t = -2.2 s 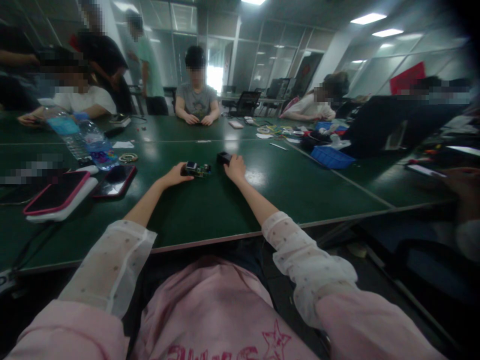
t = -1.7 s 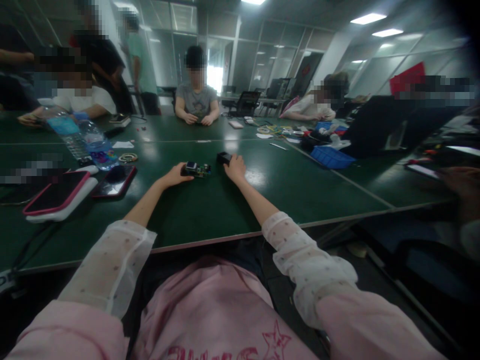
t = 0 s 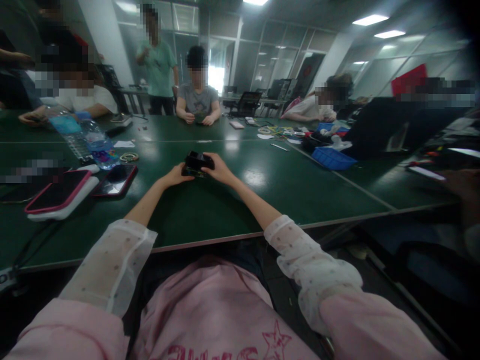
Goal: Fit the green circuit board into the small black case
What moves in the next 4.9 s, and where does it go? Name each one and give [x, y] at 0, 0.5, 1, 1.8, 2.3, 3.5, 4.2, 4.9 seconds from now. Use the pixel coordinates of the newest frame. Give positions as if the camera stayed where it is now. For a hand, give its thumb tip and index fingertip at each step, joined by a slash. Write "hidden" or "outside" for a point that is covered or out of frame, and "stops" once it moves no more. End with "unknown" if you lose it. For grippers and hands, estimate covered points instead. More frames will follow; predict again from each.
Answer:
small black case: [199, 161] [196, 166] [198, 167] [196, 168] [196, 168] [199, 163] [201, 159] [227, 150]
right hand: [200, 167]/[202, 154] [201, 167]/[204, 154] [200, 172]/[201, 157] [201, 177]/[199, 161] [201, 177]/[200, 162] [201, 170]/[202, 156] [201, 166]/[205, 153] [228, 157]/[234, 148]

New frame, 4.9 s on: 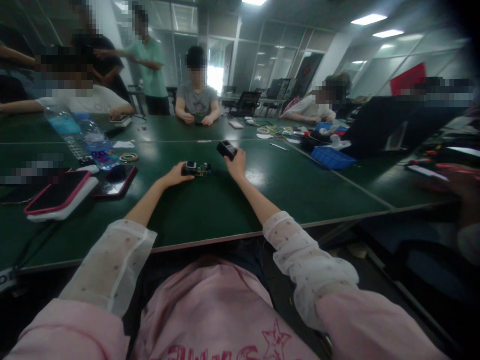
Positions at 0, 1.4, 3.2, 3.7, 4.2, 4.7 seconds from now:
small black case: [227, 150] [229, 157] [215, 149] [200, 159] [197, 166] [196, 168]
right hand: [227, 157]/[234, 148] [230, 163]/[238, 156] [216, 154]/[221, 146] [203, 165]/[204, 153] [200, 170]/[202, 158] [198, 174]/[200, 161]

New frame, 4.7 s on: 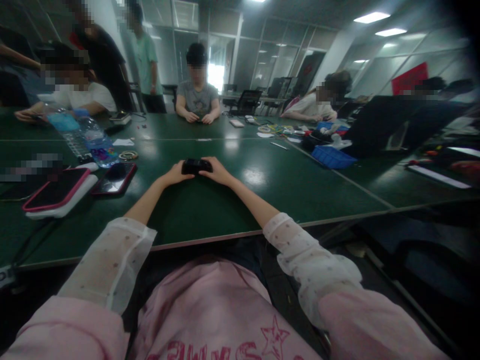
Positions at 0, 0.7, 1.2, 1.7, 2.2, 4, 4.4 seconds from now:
small black case: [197, 166] [196, 166] [196, 166] [196, 166] [197, 164] [225, 151] [223, 156]
right hand: [198, 172]/[200, 159] [201, 174]/[200, 160] [201, 174]/[200, 160] [202, 173]/[201, 159] [202, 171]/[201, 157] [227, 159]/[232, 149] [225, 164]/[232, 155]

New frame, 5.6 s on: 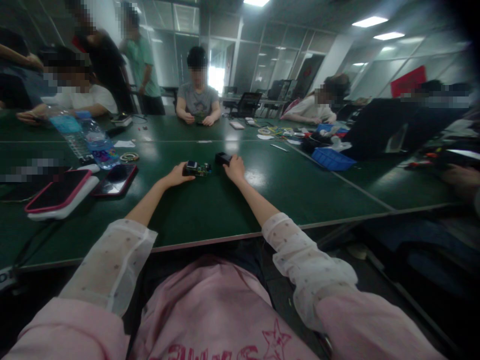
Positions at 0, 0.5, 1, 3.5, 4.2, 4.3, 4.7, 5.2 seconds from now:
small black case: [223, 158] [220, 158] [214, 160] [210, 158] [201, 158] [200, 160] [196, 167] [198, 168]
right hand: [226, 165]/[231, 157] [223, 165]/[228, 157] [217, 167]/[221, 158] [214, 164]/[216, 154] [202, 163]/[206, 151] [202, 163]/[205, 152] [203, 163]/[208, 151] [201, 171]/[204, 158]

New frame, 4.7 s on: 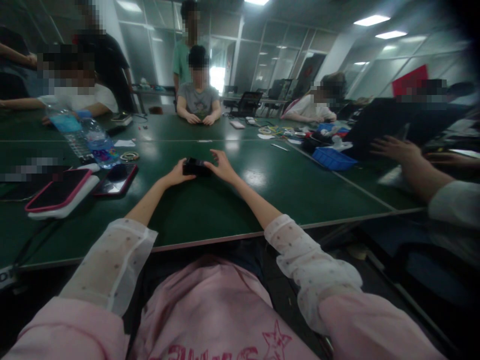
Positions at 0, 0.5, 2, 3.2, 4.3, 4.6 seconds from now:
small black case: [197, 166] [198, 167] [198, 167] [203, 156] [232, 158] [231, 158]
right hand: [204, 163]/[209, 150] [201, 171]/[204, 157] [203, 175]/[203, 162] [205, 163]/[211, 151] [231, 163]/[241, 155] [231, 163]/[240, 155]

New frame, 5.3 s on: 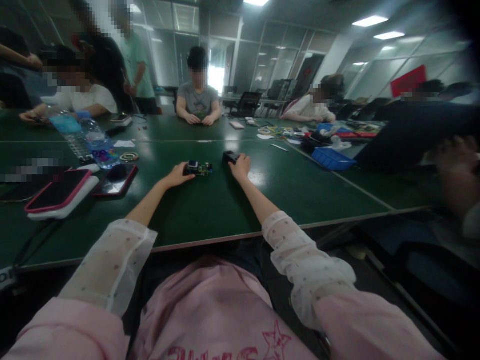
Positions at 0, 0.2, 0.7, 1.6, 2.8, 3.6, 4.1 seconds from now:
small black case: [231, 158] [231, 158] [230, 158] [219, 148] [198, 168] stops
right hand: [231, 163]/[239, 156] [231, 164]/[239, 156] [231, 164]/[238, 157] [218, 152]/[225, 145] [202, 175]/[201, 163] stops

